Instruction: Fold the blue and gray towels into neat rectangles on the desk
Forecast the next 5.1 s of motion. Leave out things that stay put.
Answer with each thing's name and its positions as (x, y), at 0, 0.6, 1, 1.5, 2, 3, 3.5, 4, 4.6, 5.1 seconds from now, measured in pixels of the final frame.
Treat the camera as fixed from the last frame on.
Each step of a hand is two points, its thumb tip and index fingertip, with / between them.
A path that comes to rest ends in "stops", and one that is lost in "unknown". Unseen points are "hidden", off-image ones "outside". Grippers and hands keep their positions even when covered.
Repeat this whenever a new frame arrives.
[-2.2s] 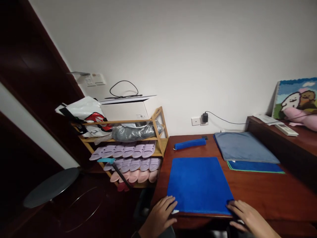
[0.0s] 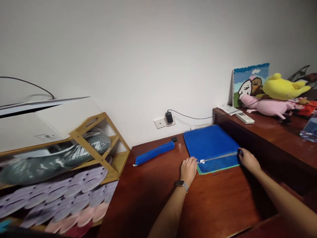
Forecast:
blue towel: (155, 153) (155, 153) (156, 156) (142, 175) (152, 212) outside (168, 187) (177, 177) (184, 207) (185, 214)
left hand: (196, 163)/(198, 161) (142, 234)/(148, 220) (149, 232)/(152, 221) (117, 222)/(116, 207) (153, 224)/(161, 209) outside (54, 170)/(55, 174) (73, 226)/(83, 223) outside outside/(110, 231)
right hand: (241, 153)/(237, 150) (167, 179)/(166, 181) (141, 169)/(138, 163) (136, 191)/(136, 190) (158, 220)/(151, 213) (281, 144)/(272, 131) (244, 124)/(245, 124) unknown

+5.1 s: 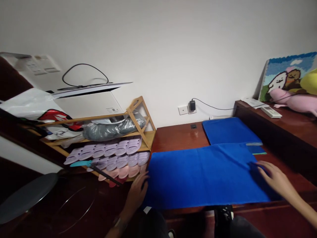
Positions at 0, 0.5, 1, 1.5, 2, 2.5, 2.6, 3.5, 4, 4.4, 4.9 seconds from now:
left hand: (147, 181)/(150, 177) (159, 164)/(157, 156) (165, 159)/(164, 153) (164, 159)/(163, 152) (161, 160)/(161, 153) (161, 162)/(160, 154) stops
right hand: (257, 168)/(254, 165) (234, 156)/(232, 149) (223, 153)/(221, 146) (201, 159)/(200, 150) (242, 155)/(242, 148) (196, 159)/(195, 150) (202, 159)/(201, 151) (211, 153)/(209, 146) (220, 156)/(217, 149) (231, 154)/(229, 148) (222, 146)/(218, 142)

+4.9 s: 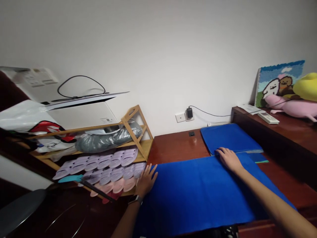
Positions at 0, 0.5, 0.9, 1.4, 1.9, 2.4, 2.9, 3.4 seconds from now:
left hand: (156, 173)/(156, 165) (157, 173)/(157, 165) (157, 173)/(157, 165) (157, 173)/(157, 165) (158, 174)/(158, 166) (161, 173)/(160, 164) (160, 173)/(160, 165) (170, 172)/(170, 164)
right hand: (222, 155)/(217, 151) (218, 152)/(215, 150) (216, 153)/(214, 151) (214, 162)/(211, 154) (238, 163)/(236, 156) (233, 166)/(230, 157) (241, 165)/(240, 156) (208, 170)/(206, 161)

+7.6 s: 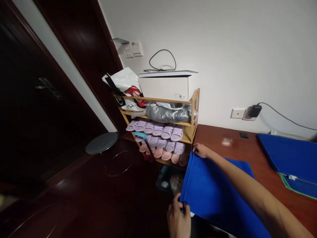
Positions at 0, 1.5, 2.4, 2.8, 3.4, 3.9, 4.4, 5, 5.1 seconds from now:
blue towel: (223, 194) outside outside (242, 194) (241, 193) (241, 191) (231, 185) (236, 183) (237, 185)
left hand: (183, 202)/(181, 193) (224, 151)/(222, 146) (231, 133)/(220, 130) (223, 153)/(224, 151) (233, 158)/(231, 151) (217, 156)/(213, 148) (227, 164)/(226, 156) (221, 174)/(216, 162) (221, 175)/(216, 162)

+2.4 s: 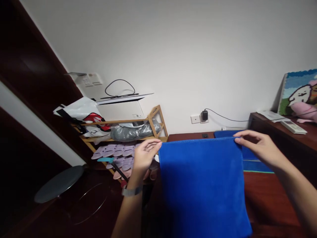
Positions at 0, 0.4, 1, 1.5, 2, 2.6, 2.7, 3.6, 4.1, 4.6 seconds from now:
blue towel: (203, 185) (199, 186) (200, 186) (201, 184) (192, 183) (198, 180) stops
left hand: (162, 143)/(159, 142) (185, 158)/(187, 156) (194, 161)/(193, 154) (182, 162)/(180, 156) (189, 167)/(189, 160) (185, 178)/(182, 168) (185, 179)/(181, 169) (181, 164)/(179, 157) (190, 161)/(189, 155) (186, 161)/(183, 155)
right hand: (235, 140)/(233, 138) (206, 159)/(206, 154) (201, 160)/(200, 153) (204, 157)/(204, 150) (203, 174)/(207, 163) (209, 162)/(211, 154) (209, 161)/(211, 154) (210, 163)/(213, 156) (209, 161)/(211, 154) (209, 161)/(211, 154)

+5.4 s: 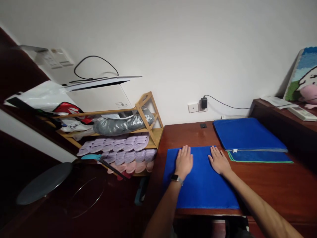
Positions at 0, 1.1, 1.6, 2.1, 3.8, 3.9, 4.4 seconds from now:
blue towel: (199, 177) (199, 177) (199, 177) (199, 177) (226, 219) outside (265, 142)
left hand: (192, 155)/(190, 147) (181, 165)/(177, 156) (191, 173)/(188, 162) (172, 174)/(170, 163) (157, 212)/(159, 199) (160, 203)/(160, 193) (213, 115)/(210, 115)

